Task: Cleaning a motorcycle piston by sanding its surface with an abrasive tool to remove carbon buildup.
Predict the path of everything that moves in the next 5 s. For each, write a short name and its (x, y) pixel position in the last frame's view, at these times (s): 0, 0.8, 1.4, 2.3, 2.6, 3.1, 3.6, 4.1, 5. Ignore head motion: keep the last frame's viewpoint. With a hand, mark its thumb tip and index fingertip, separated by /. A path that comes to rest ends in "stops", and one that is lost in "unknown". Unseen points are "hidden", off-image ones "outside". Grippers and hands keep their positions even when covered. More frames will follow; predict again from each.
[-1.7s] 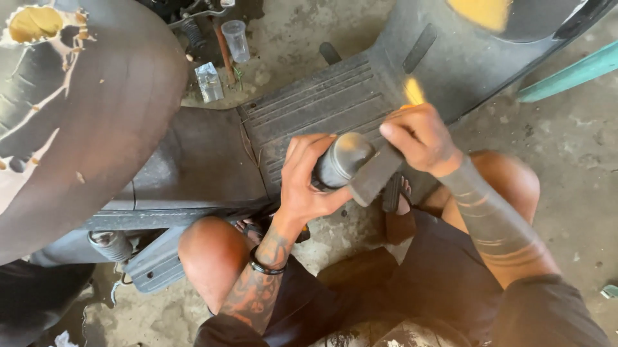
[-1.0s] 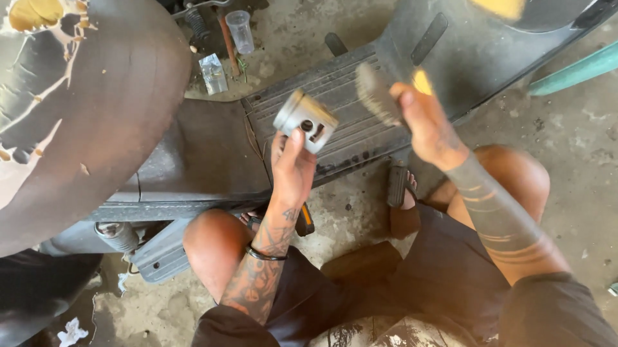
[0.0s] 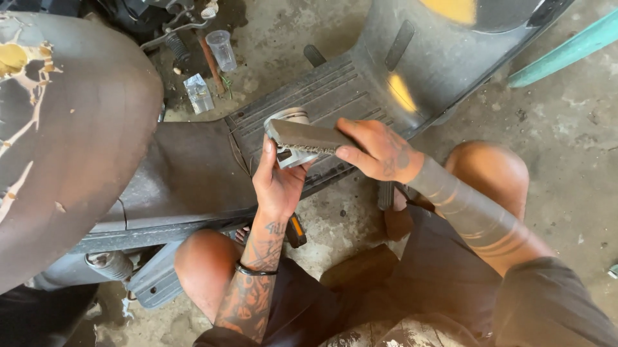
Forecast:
silver metal piston: (292, 138) (292, 143) (298, 145) (303, 147) (304, 148) (305, 147) (299, 152) stops
dark flat wire brush: (326, 140) (322, 158) (326, 156) (327, 151) (331, 145) (343, 119) (345, 119) (330, 142) (330, 141)
left hand: (268, 140)/(283, 121) (272, 141)/(289, 140) (278, 139)/(298, 138) (286, 143)/(304, 138) (287, 145)/(299, 139) (284, 139)/(306, 125) (272, 137)/(303, 124) (272, 140)/(294, 134) (273, 139)/(296, 138)
right hand: (337, 151)/(336, 143) (326, 174)/(316, 135) (331, 169)/(318, 141) (336, 162)/(321, 136) (337, 162)/(319, 138) (348, 134)/(335, 106) (344, 134)/(331, 112) (332, 157)/(316, 138) (330, 156)/(315, 138)

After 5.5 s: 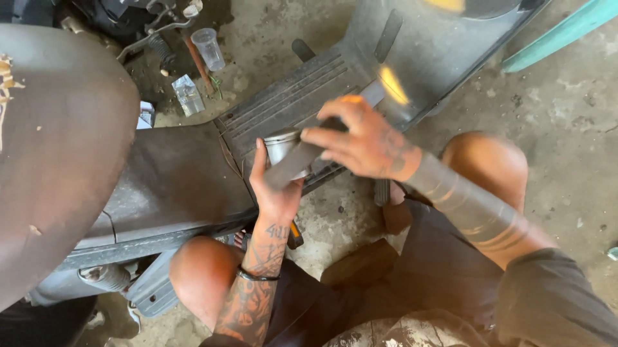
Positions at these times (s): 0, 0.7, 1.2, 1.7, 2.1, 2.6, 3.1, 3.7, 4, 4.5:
dark flat wire brush: (323, 138) (326, 133) (319, 146) (334, 118) (317, 152) (330, 125) (325, 132) (326, 132) (323, 139) (318, 150)
right hand: (319, 155)/(302, 139) (323, 151)/(307, 132) (320, 162)/(303, 142) (332, 137)/(318, 114) (320, 170)/(301, 150) (331, 140)/(319, 118) (326, 150)/(309, 130) (323, 151)/(308, 131) (320, 158)/(303, 138) (319, 167)/(301, 147)

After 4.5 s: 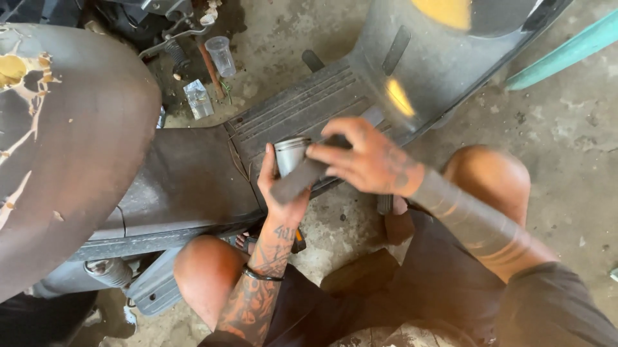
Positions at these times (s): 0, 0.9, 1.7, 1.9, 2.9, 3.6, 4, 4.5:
dark flat wire brush: (325, 155) (327, 152) (340, 125) (333, 142) (336, 137) (342, 123) (331, 147) (338, 125)
right hand: (325, 172)/(309, 152) (325, 170)/(309, 151) (343, 138)/(330, 117) (328, 163)/(314, 144) (326, 153)/(311, 136) (340, 140)/(325, 118) (324, 166)/(311, 147) (337, 143)/(323, 119)

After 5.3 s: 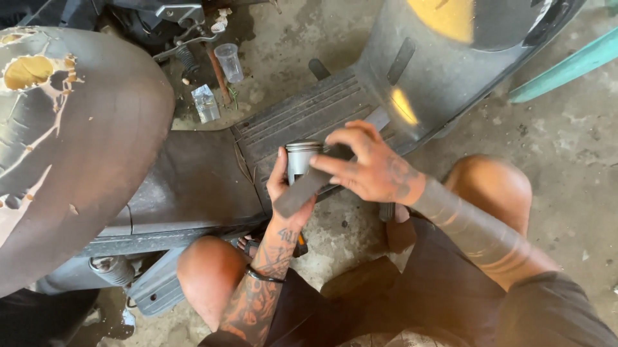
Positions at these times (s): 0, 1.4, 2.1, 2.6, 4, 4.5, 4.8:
dark flat wire brush: (330, 162) (346, 135) (344, 139) (331, 158) (347, 131) (436, 81) (359, 138)
right hand: (329, 179)/(312, 162) (346, 149)/(333, 127) (345, 154)/(330, 132) (327, 173)/(313, 159) (343, 148)/(330, 127) (418, 112)/(424, 75) (357, 152)/(350, 123)

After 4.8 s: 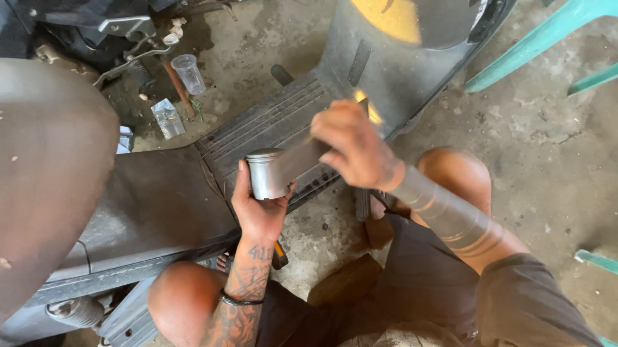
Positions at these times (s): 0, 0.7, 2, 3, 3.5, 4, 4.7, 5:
dark flat wire brush: (322, 145) (298, 161) (294, 160) (303, 136) (297, 155) (291, 173) (299, 161) (297, 164)
right hand: (321, 159)/(311, 131) (298, 177)/(282, 155) (291, 172)/(276, 156) (303, 149)/(290, 129) (291, 169)/(277, 154) (289, 184)/(270, 170) (298, 175)/(282, 160) (298, 174)/(282, 157)

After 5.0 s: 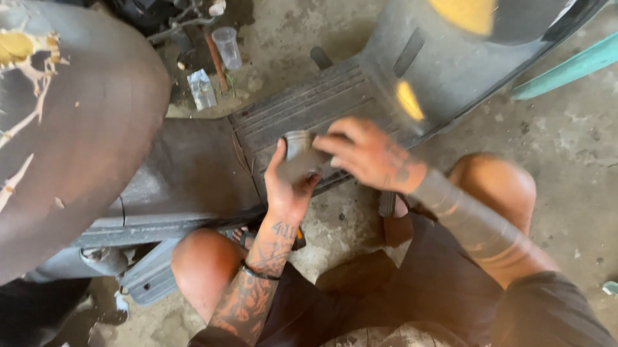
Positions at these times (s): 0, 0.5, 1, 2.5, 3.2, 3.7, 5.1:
dark flat wire brush: (331, 150) (333, 153) (346, 128) (345, 128) (336, 157) (343, 132) (337, 158)
right hand: (331, 161)/(318, 142) (332, 167)/(317, 149) (346, 141)/(334, 119) (346, 141)/(332, 121) (331, 171)/(314, 152) (345, 147)/(333, 124) (334, 171)/(315, 153)

